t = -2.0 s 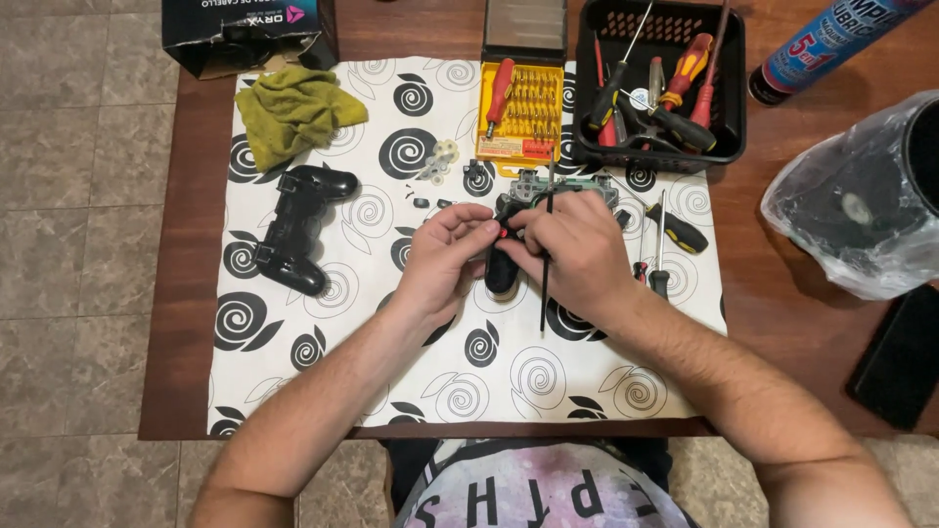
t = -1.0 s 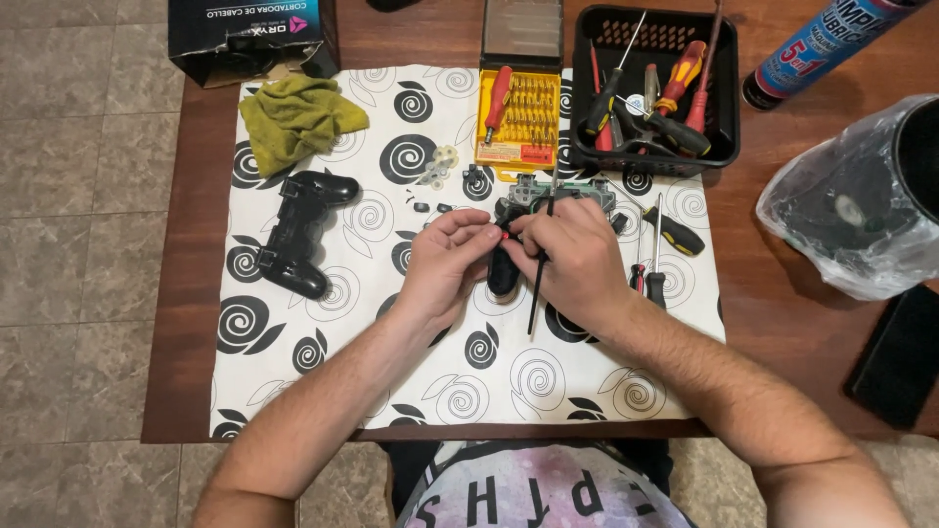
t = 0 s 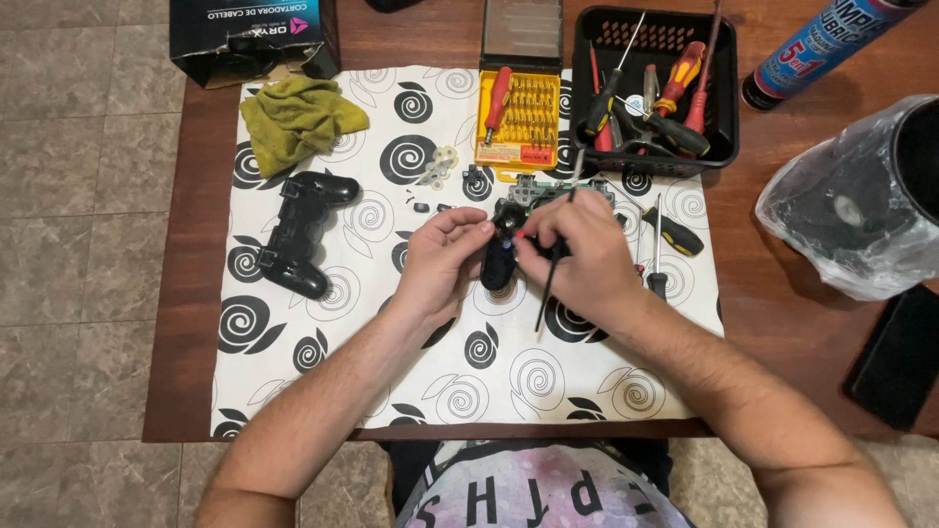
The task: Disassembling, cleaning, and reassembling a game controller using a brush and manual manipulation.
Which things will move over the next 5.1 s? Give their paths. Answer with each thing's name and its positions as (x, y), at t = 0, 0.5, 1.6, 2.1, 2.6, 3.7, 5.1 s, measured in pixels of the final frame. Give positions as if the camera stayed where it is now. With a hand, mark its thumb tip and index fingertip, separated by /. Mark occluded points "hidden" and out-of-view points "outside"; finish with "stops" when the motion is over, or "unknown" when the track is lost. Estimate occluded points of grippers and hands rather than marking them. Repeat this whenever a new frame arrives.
black controller front shell: (500, 252) (529, 287) (522, 315) (522, 315) (504, 321) (522, 328) (522, 328)
thin black paintbrush: (558, 249) (587, 235) (592, 230) (579, 240) (538, 303) (584, 270) (584, 261)
small red controller button: (519, 235) (544, 230) (540, 240) (526, 243) (428, 171) hidden hidden
left hand: (488, 226)/(482, 219) (475, 273)/(474, 260) (523, 235)/(539, 226) (525, 261)/(522, 228) (427, 179)/(414, 158) (410, 235)/(418, 219) (428, 212)/(441, 193)
right hand: (520, 232)/(551, 249) (545, 228)/(577, 239) (543, 240)/(576, 252) (533, 247)/(563, 263) (509, 334)/(542, 313) (558, 248)/(532, 247) (553, 252)/(535, 226)

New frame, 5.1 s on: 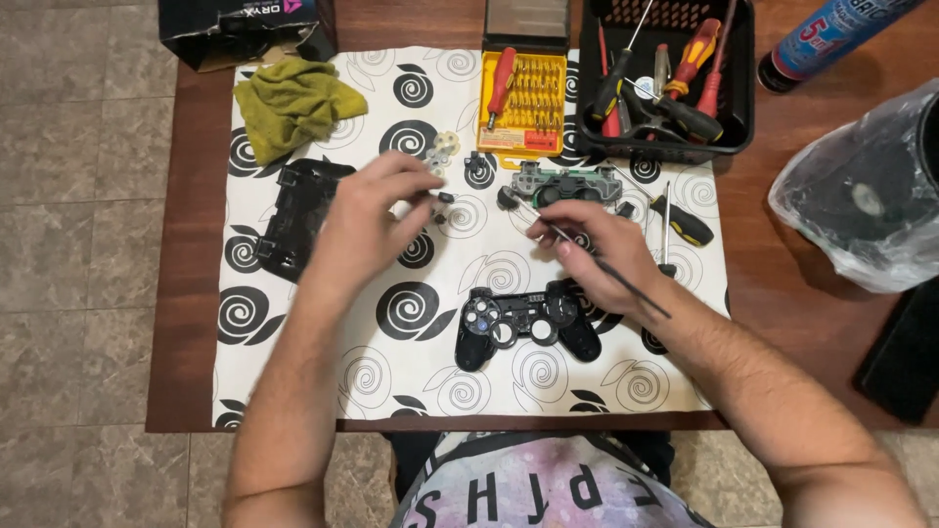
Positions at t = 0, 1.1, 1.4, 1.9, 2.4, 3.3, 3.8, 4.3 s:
thin black paintbrush: (590, 255) (617, 261) (615, 248) stops
left hand: (430, 203)/(443, 184) (505, 239)/(498, 200) (509, 233)/(503, 218) (508, 235)/(507, 208) (511, 238)/(500, 202) (510, 234)/(504, 208) (512, 238)/(513, 219) (510, 235)/(516, 216)
right hand: (558, 245)/(540, 219) (549, 241)/(534, 245) (563, 231)/(552, 223) (563, 228)/(546, 226) (560, 234)/(543, 235) stops

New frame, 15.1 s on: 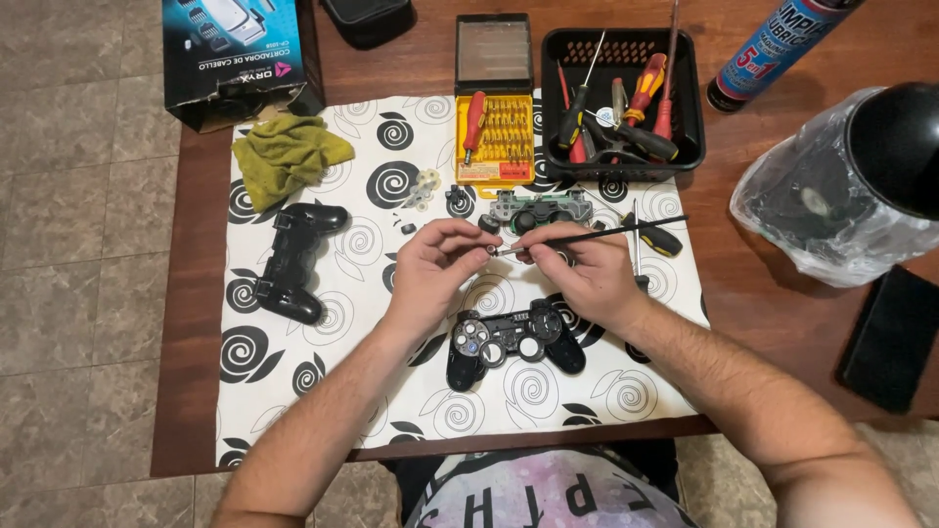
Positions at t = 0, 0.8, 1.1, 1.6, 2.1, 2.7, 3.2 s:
thin black paintbrush: (591, 235) (596, 247) (596, 249) (590, 250) (581, 269) (583, 254) (584, 247)
left hand: (490, 255)/(479, 230) (477, 243)/(486, 233) (486, 256)/(491, 239) stops

